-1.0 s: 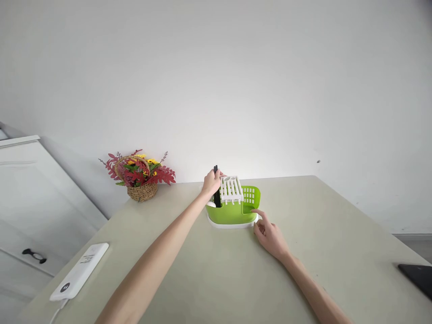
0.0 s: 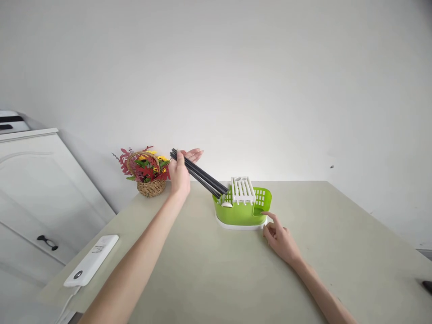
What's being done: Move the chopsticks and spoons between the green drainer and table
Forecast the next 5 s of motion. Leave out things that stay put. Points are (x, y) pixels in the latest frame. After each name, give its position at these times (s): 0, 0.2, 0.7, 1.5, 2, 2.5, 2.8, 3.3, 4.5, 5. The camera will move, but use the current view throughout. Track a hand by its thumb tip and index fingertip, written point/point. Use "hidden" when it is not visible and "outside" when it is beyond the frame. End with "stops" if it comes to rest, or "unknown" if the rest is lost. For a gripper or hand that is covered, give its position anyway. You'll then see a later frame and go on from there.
bunch of black chopsticks: (199, 175) (195, 184) (172, 227) (183, 213) (161, 240) (161, 239) (167, 230) stops
bunch of white spoons: (225, 201) (225, 201) (225, 201) (225, 201) (225, 201) (225, 201) (225, 201) (225, 201) (226, 188) (226, 188)
left hand: (180, 148)/(188, 154) (175, 159)/(177, 162) (189, 195)/(187, 201) (186, 218)/(185, 223) (185, 219)/(185, 222) (185, 219)/(184, 221) (189, 216)/(185, 210) (225, 205)/(224, 190) (229, 197)/(233, 179) (230, 191)/(231, 183)

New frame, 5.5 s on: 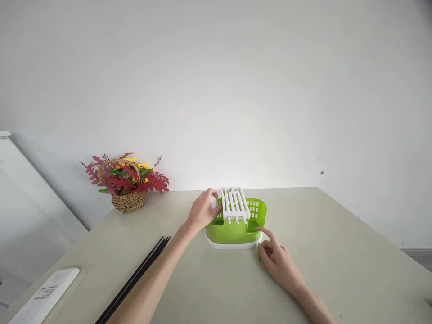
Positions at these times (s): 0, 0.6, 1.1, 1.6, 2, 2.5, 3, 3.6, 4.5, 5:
bunch of white spoons: (214, 203) (211, 203) (214, 205) (211, 201) (187, 195) (169, 251) (163, 278) (168, 283) (175, 287) (168, 297)
left hand: (219, 205)/(217, 200) (214, 204)/(216, 201) (218, 206)/(218, 204) (217, 198)/(216, 202) (178, 174)/(179, 178) (173, 216)/(170, 221) (178, 243)/(175, 249) (185, 249)/(181, 258) (196, 245)/(191, 255) (196, 244)/(192, 246)
right hand: (260, 248)/(256, 231) (259, 248)/(256, 231) (259, 248)/(257, 232) (259, 249)/(257, 232) (259, 249)/(257, 232) (259, 251)/(258, 234) (262, 253)/(262, 236) stops

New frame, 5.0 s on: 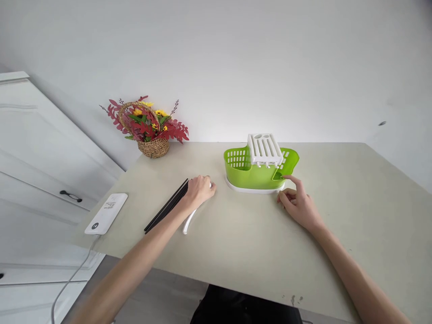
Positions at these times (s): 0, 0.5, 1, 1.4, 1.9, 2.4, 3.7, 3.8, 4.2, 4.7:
bunch of white spoons: (191, 216) (190, 221) (194, 224) (201, 208) stops
left hand: (212, 184)/(208, 185) (214, 184)/(210, 182) (218, 188)/(210, 180) (219, 193)/(212, 181) (232, 200)/(228, 195) (298, 279)/(287, 274) (300, 277)/(291, 271) (301, 278)/(292, 270) (300, 278)/(292, 274) (300, 276)/(288, 270)
right hand: (280, 194)/(282, 179) (280, 194)/(282, 179) (280, 194)/(282, 179) (280, 194)/(282, 179) (279, 194)/(282, 179) (279, 194)/(282, 179) (231, 180)/(225, 165) (231, 180)/(224, 165) (229, 182)/(222, 165) (250, 186)/(246, 183)

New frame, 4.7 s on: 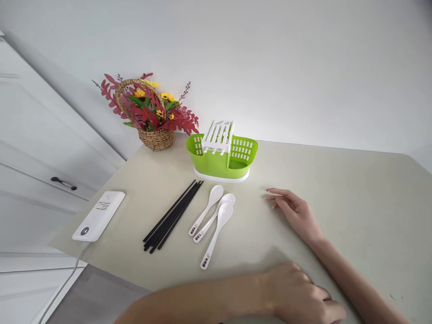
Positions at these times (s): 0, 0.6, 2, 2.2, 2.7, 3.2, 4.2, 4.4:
left hand: (337, 321)/(320, 311) (338, 310)/(315, 302) (322, 321)/outside (235, 261)/(238, 290) (180, 241)/(167, 235) (175, 239)/(159, 231) stops
right hand: (275, 198)/(268, 192) (276, 204)/(267, 206) (293, 237)/(285, 244) (313, 277)/(300, 275) (315, 283)/(300, 277) (313, 280)/(300, 272) (309, 276)/(297, 268) (308, 276)/(297, 267)

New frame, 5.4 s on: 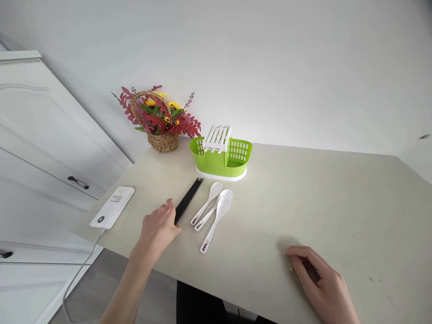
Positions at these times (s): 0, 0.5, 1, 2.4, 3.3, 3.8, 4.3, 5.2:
bunch of black chopsticks: (182, 207) (180, 207) (178, 206) (252, 225) (257, 233) stops
left hand: (169, 225)/(172, 208) (167, 221)/(174, 212) (166, 217)/(174, 211) (246, 236)/(245, 237) (253, 241)/(252, 241) (253, 239)/(249, 232) (222, 215)/(210, 197) (216, 216)/(208, 204)

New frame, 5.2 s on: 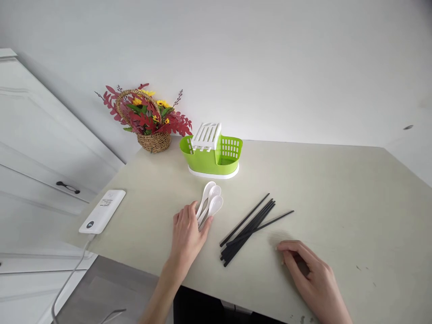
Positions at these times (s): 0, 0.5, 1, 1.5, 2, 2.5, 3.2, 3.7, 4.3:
bunch of white spoons: (205, 211) (206, 211) (209, 211) (265, 223) (299, 236) (300, 239) (297, 245) (293, 248) (293, 248)
left hand: (208, 216)/(200, 205) (207, 216)/(203, 212) (204, 218)/(203, 215) (258, 230)/(259, 226) (292, 242)/(293, 239) (291, 244)/(293, 237) (289, 251)/(285, 250) (258, 176)/(251, 158) (238, 142)/(235, 134)
right hand: (284, 253)/(279, 251) (284, 254)/(279, 252) (284, 255)/(279, 251) (288, 254)/(280, 255) (324, 265)/(316, 263) (322, 262)/(314, 260) (328, 263)/(320, 261) (337, 262)/(327, 261) (333, 257)/(324, 258)

